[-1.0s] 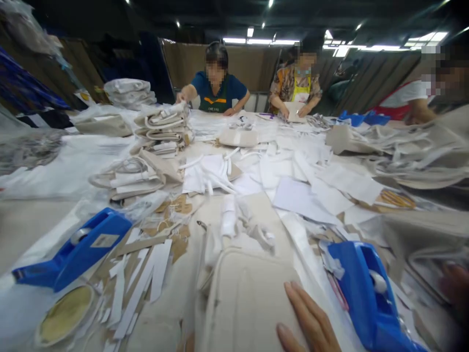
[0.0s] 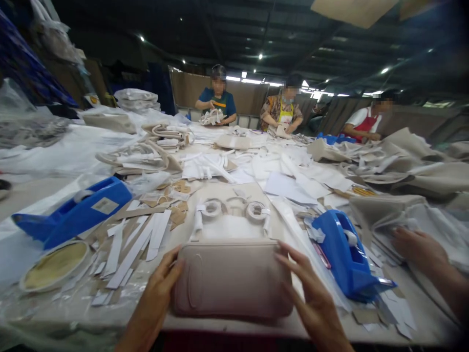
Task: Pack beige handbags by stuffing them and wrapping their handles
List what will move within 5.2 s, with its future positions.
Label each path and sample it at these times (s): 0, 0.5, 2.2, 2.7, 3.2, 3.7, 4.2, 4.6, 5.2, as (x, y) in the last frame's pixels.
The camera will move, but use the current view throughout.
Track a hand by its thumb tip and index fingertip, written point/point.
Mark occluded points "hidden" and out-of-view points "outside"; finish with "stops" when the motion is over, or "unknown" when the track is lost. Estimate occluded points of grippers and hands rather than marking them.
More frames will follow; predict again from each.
left hand: (187, 258)/(187, 245) (202, 227)/(203, 218) unknown
right hand: (282, 279)/(273, 258) (268, 235)/(266, 230) (270, 221)/(261, 214) (266, 219)/(259, 210) (267, 220)/(266, 223) (278, 235)/(276, 213) (263, 248)/(264, 243) (265, 260)/(266, 262) (274, 262)/(265, 254)

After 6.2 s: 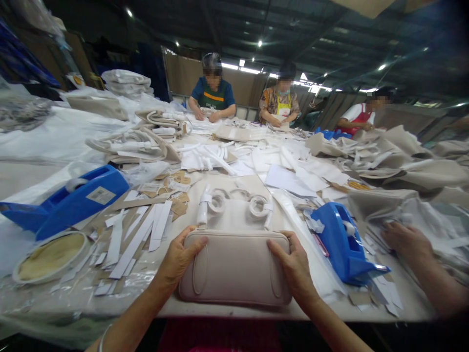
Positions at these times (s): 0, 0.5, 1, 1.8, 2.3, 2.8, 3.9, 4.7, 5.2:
beige handbag with wrapped straps: (236, 250) (236, 252) (235, 250) (234, 250) (237, 251) (238, 250) (236, 251) (245, 253) (236, 248)
left hand: (207, 238)/(204, 233) (208, 236)/(206, 238) (210, 233)/(207, 235) (209, 235)/(206, 235) (206, 214)/(195, 205) (212, 197)/(205, 195) (215, 200)/(215, 202) (238, 205)/(250, 196) (257, 219)/(260, 220)
right hand: (271, 240)/(275, 240) (269, 239)/(275, 239) (269, 238)/(273, 239) (249, 235)/(244, 228) (222, 227)/(221, 232) (228, 228)/(221, 208) (215, 221)/(210, 222) (254, 233)/(252, 224) (265, 211)/(276, 197)

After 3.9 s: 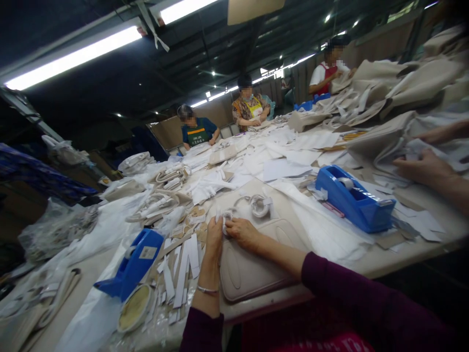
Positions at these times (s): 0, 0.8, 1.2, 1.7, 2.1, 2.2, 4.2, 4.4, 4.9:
beige handbag with wrapped straps: (258, 248) (259, 246) (257, 246) (254, 247) (256, 246) (255, 246) (253, 228) (257, 240) (256, 247)
white foam strip: hidden hidden hidden hidden hidden hidden (219, 180) (226, 172) (312, 209)
left hand: (222, 216)/(224, 218) (239, 212)/(244, 201) (261, 215)/(265, 214) (260, 218)/(270, 218) (260, 222)/(270, 225) (259, 223)/(270, 221) (250, 237)/(254, 236) (255, 247)/(255, 236) (253, 245)/(258, 235)
right hand: (230, 232)/(228, 235) (260, 227)/(254, 221) (266, 205)/(270, 189) unknown

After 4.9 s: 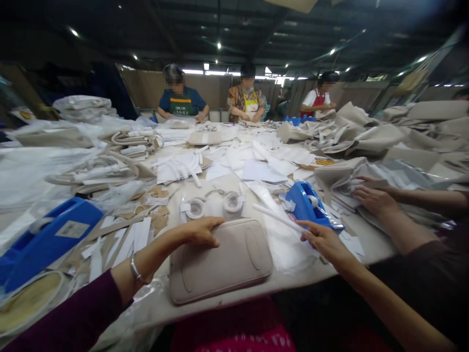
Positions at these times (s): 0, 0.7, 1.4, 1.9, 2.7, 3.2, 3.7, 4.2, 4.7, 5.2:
beige handbag with wrapped straps: (218, 248) (221, 248) (221, 249) (222, 249) (222, 255) (219, 259) (217, 257) (222, 253) stops
left hand: (217, 246)/(224, 236) (217, 248)/(228, 231) (216, 250)/(230, 231) (218, 251)/(226, 236) (218, 250)/(227, 230) (192, 252)/(196, 243) (193, 245)/(202, 239) (174, 268)/(170, 272) (171, 273)/(171, 274) (167, 270)/(172, 269)
right hand: (302, 233)/(295, 225) (297, 232)/(288, 228) (267, 232)/(258, 230) (258, 232)/(255, 224) (224, 249)/(221, 226) (223, 248)/(225, 237) (212, 243)/(213, 237) stops

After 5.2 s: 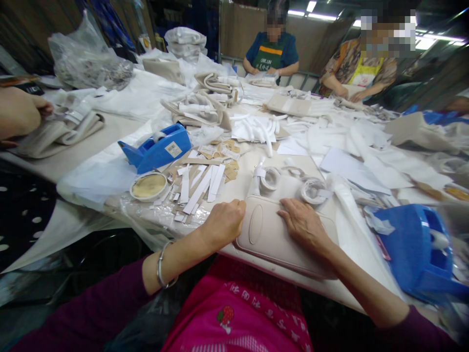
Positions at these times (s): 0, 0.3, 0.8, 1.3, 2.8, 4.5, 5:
left hand: (240, 214)/(242, 215) (236, 213)/(239, 211) (240, 217)/(245, 217) (232, 210)/(232, 212) (230, 203)/(229, 207) (216, 233)/(213, 241) unknown

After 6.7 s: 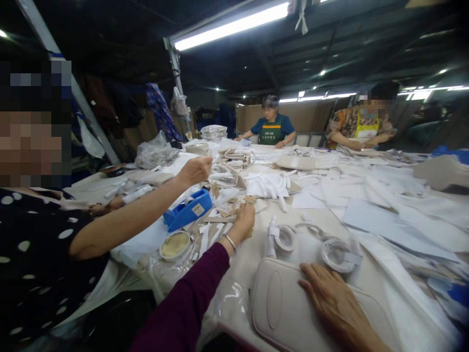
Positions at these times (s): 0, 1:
left hand: (252, 216)/(255, 213) (170, 180)/(173, 176)

